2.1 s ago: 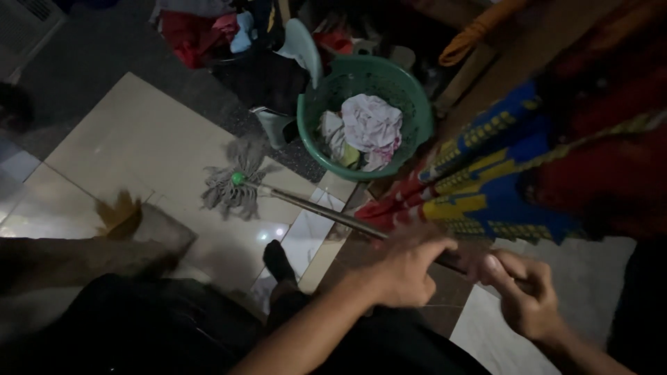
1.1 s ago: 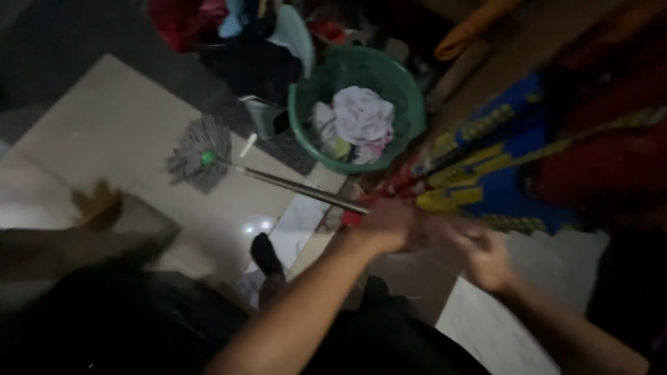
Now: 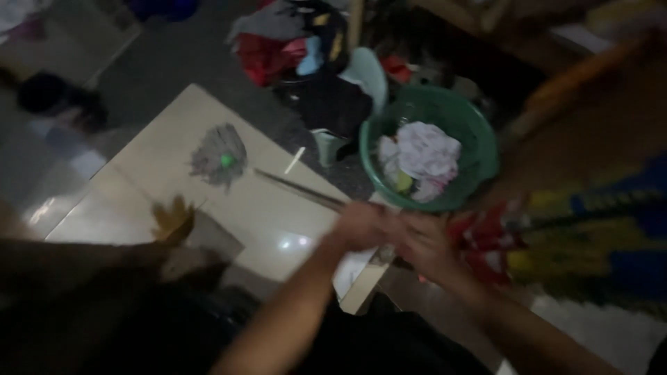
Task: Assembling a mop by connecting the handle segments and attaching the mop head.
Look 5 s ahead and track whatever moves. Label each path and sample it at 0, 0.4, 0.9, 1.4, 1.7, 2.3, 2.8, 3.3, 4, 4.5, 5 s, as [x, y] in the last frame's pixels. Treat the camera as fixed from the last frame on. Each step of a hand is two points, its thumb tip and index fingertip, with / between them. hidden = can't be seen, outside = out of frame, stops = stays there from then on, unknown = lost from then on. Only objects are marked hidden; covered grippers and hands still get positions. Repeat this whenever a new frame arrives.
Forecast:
string mop with metal handle: [295, 189] [372, 207] [94, 115] [208, 132] [291, 148] [54, 85] [270, 148] [219, 109] [230, 119] [313, 194] [181, 74]
left hand: [391, 237]/[382, 228] [523, 270]/[507, 247] [184, 137]/[178, 131] [314, 162]/[310, 156] [408, 180]/[402, 168] [135, 102]/[133, 98] [372, 196]/[380, 186] [285, 169]/[285, 164] [309, 186]/[311, 175] [384, 283]/[389, 274] [233, 118]/[231, 103]
right hand: [397, 227]/[386, 227] [569, 247]/[547, 259] [147, 111]/[157, 127] [323, 131]/[322, 143] [466, 172]/[456, 185] [79, 76]/[99, 94] [419, 198]/[419, 214] [299, 159]/[296, 166] [317, 167]/[313, 184] [442, 311]/[428, 326] [204, 90]/[210, 107]

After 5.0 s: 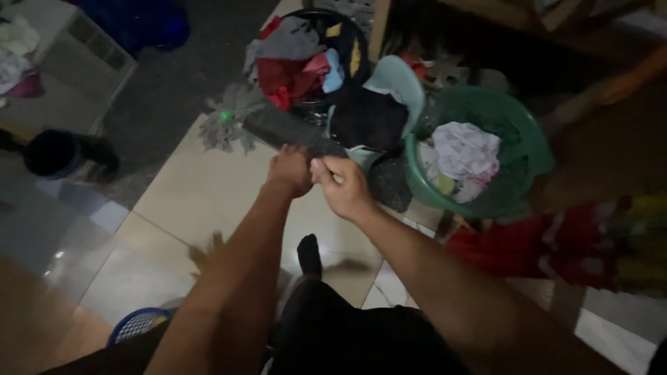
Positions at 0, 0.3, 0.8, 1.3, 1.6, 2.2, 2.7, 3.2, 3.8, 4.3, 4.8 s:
string mop with metal handle: [267, 141] [366, 205] [376, 209] [314, 174] [455, 274] [310, 183] [294, 144] [324, 142] [97, 70] [259, 96] [111, 79]
left hand: [313, 171]/[306, 154] [447, 271]/[441, 256] [464, 281]/[460, 271] [374, 217]/[368, 205] outside/[574, 371] [362, 226]/[361, 222] [377, 194]/[363, 186] [420, 178]/[406, 177] [175, 108]/[165, 91] [372, 119]/[367, 118] [179, 116]/[184, 110]
right hand: [315, 161]/[317, 175] [489, 290]/[474, 282] [519, 294]/[502, 294] [398, 221]/[395, 236] outside [388, 237]/[380, 246] [412, 182]/[413, 190] [476, 168]/[466, 173] [129, 68]/[145, 82] [418, 75]/[401, 69] [147, 83]/[155, 98]

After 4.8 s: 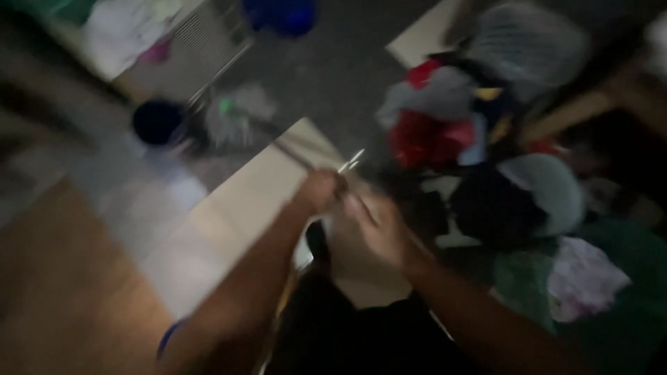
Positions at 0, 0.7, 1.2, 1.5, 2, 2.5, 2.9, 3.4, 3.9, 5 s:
string mop with metal handle: [292, 155] [403, 217] [313, 173] [214, 119] [416, 226] [311, 170] [260, 123] [433, 234] [255, 131] [396, 158]
left hand: [336, 199]/[342, 191] [505, 291]/[495, 281] [372, 224]/[370, 213] [275, 154]/[266, 134] [546, 323]/[525, 309] [375, 230]/[374, 222] [319, 167]/[315, 145] [593, 343]/[571, 322] [321, 166]/[319, 156] [462, 223]/[465, 216]
right hand: [352, 202]/[350, 213] [594, 327]/[566, 313] [387, 236]/[378, 234] [251, 148]/[261, 163] [631, 336]/[590, 328] [396, 233]/[386, 235] [318, 148]/[322, 163] [654, 330]/[630, 347] [320, 155]/[320, 168] [511, 224]/[488, 227]

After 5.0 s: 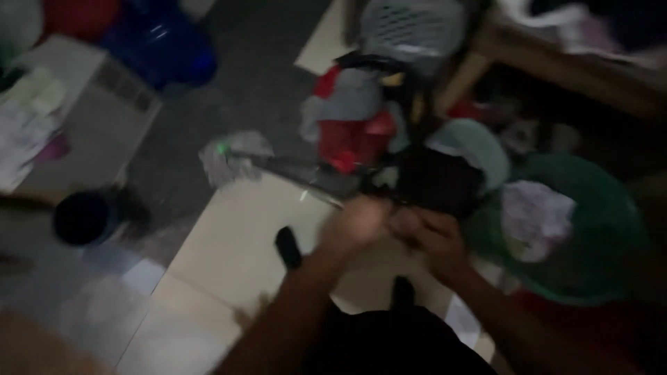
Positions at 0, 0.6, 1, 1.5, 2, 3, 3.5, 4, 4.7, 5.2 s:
string mop with metal handle: [299, 184] [212, 137] [368, 212] [183, 140] [255, 164] [153, 132] [355, 209] [242, 161] [309, 190] [299, 181]
left hand: [386, 222]/[388, 214] [288, 172]/[283, 164] [509, 286]/[494, 272] [264, 168]/[267, 161] [350, 206]/[346, 195] [228, 166]/[217, 151] [478, 269]/[469, 260] [319, 204]/[324, 185] [420, 234]/[410, 219] [403, 217]/[400, 212]
right hand: [412, 217]/[398, 225] [286, 158]/[293, 175] [579, 275]/[548, 280] [250, 163]/[242, 159] [369, 203]/[358, 205] [203, 163]/[207, 165] [544, 273]/[523, 276] [336, 207]/[327, 204] [450, 230]/[434, 226] [449, 204]/[430, 212]

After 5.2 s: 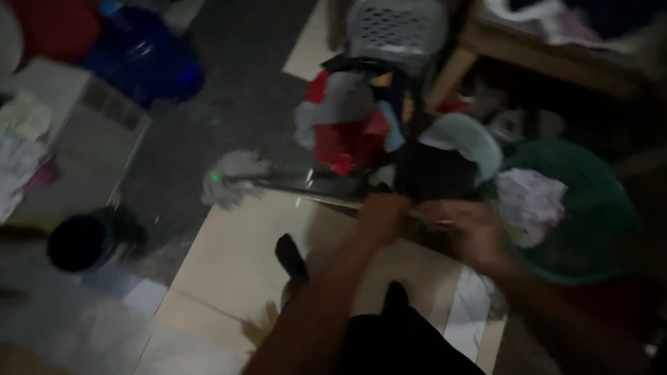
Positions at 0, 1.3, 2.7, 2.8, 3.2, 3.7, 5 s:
string mop with metal handle: [302, 194] [308, 183] [266, 154] [229, 125] [270, 149] [375, 215] [391, 205]
left hand: [406, 219]/[403, 214] [398, 225]/[402, 214] [340, 203]/[339, 181] [294, 184]/[293, 156] [353, 204]/[338, 202] [518, 282]/[500, 266] [529, 275]/[510, 268]
right hand: [451, 204]/[433, 212] [447, 224]/[423, 228] [362, 203]/[352, 199] [291, 166]/[300, 182] [359, 205]/[358, 214] [568, 259]/[551, 282] [602, 257]/[581, 286]

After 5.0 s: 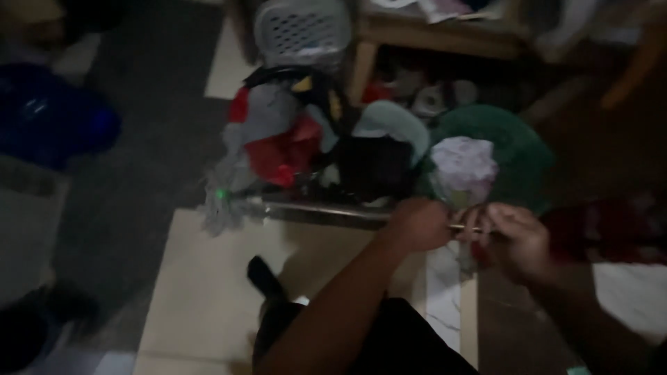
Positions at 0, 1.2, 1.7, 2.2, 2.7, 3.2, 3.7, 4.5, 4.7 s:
string mop with metal handle: [313, 207] [334, 213] [96, 199] [223, 215] [258, 209] [60, 188] [313, 223] [71, 181] [168, 197]
left hand: [451, 236]/[437, 235] [487, 238]/[473, 219] [192, 231]/[179, 211] [335, 216]/[326, 202] [373, 227]/[363, 219] [151, 194]/[151, 184] [462, 255]/[454, 237] [175, 196]/[171, 177] [284, 208]/[280, 202]
right hand: [497, 204]/[487, 234] [531, 204]/[527, 232] [172, 220]/[179, 228] [356, 208]/[343, 207] [405, 206]/[394, 215] [115, 170]/[125, 185] [491, 242]/[478, 254] [146, 177]/[150, 193] [291, 197]/[284, 207]

